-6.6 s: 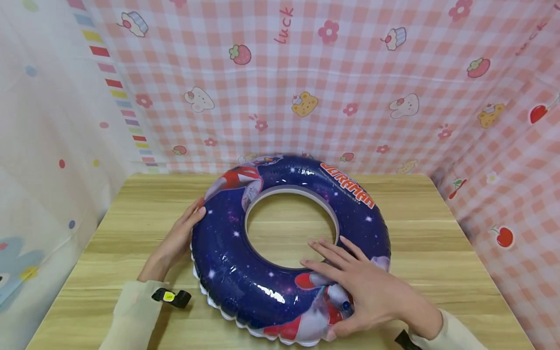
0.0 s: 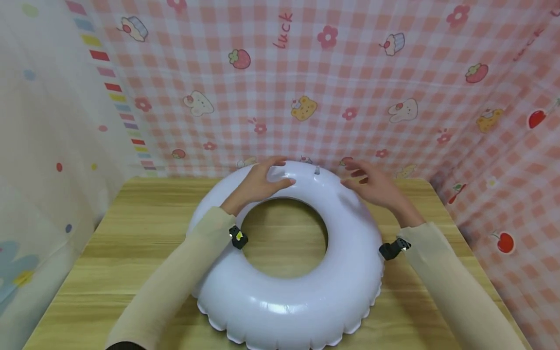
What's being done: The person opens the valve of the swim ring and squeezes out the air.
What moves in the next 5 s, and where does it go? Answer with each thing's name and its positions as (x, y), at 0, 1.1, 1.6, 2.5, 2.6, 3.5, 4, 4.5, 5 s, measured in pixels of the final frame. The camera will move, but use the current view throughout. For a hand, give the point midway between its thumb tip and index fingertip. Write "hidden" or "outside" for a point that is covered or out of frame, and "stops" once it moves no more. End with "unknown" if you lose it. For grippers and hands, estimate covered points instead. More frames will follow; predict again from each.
left hand: (289, 169) (316, 171) (315, 172) (314, 173) (315, 173) (302, 158) (270, 157) (229, 180) (230, 209)
right hand: (338, 172) (317, 168) (318, 167) (317, 171) (316, 172) (328, 171) (339, 183) (345, 206) (339, 216)

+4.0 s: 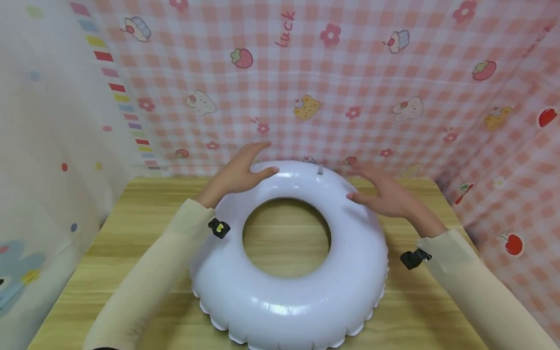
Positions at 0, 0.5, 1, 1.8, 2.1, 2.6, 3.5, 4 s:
left hand: (273, 157) (231, 180) (232, 209) (234, 213) stops
right hand: (342, 183) (348, 206) (342, 217) (339, 220) unknown

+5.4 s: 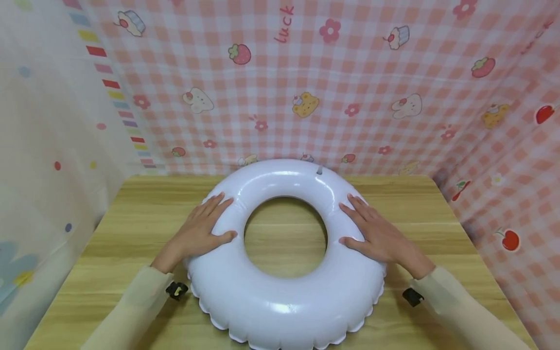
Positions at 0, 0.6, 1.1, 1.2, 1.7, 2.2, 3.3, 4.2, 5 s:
left hand: (235, 214) (231, 207) (239, 230) (239, 233) unknown
right hand: (337, 220) (339, 215) (335, 233) (335, 236) stops

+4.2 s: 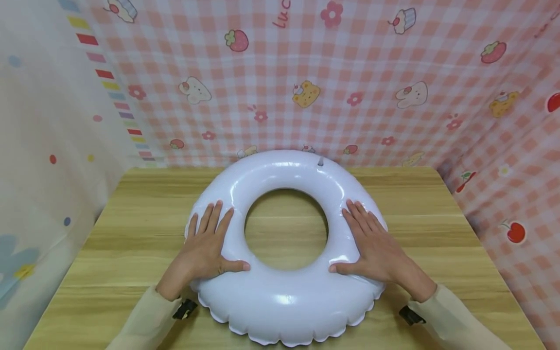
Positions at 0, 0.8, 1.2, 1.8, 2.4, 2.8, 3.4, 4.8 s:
right hand: (334, 234) (334, 233) (325, 242) (306, 268) unknown

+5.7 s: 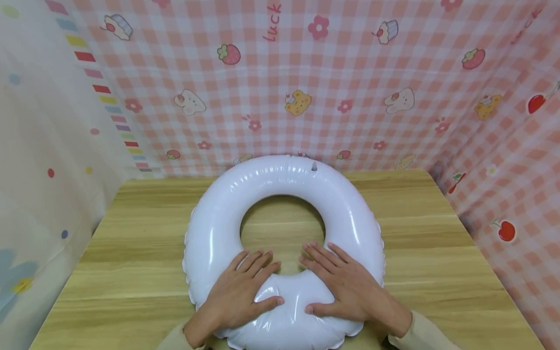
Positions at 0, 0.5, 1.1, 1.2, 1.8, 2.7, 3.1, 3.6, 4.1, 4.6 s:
left hand: (280, 273) (280, 274) (255, 235) (246, 223) (231, 213) unknown
right hand: (302, 276) (302, 275) (315, 250) (319, 238) (331, 213) unknown

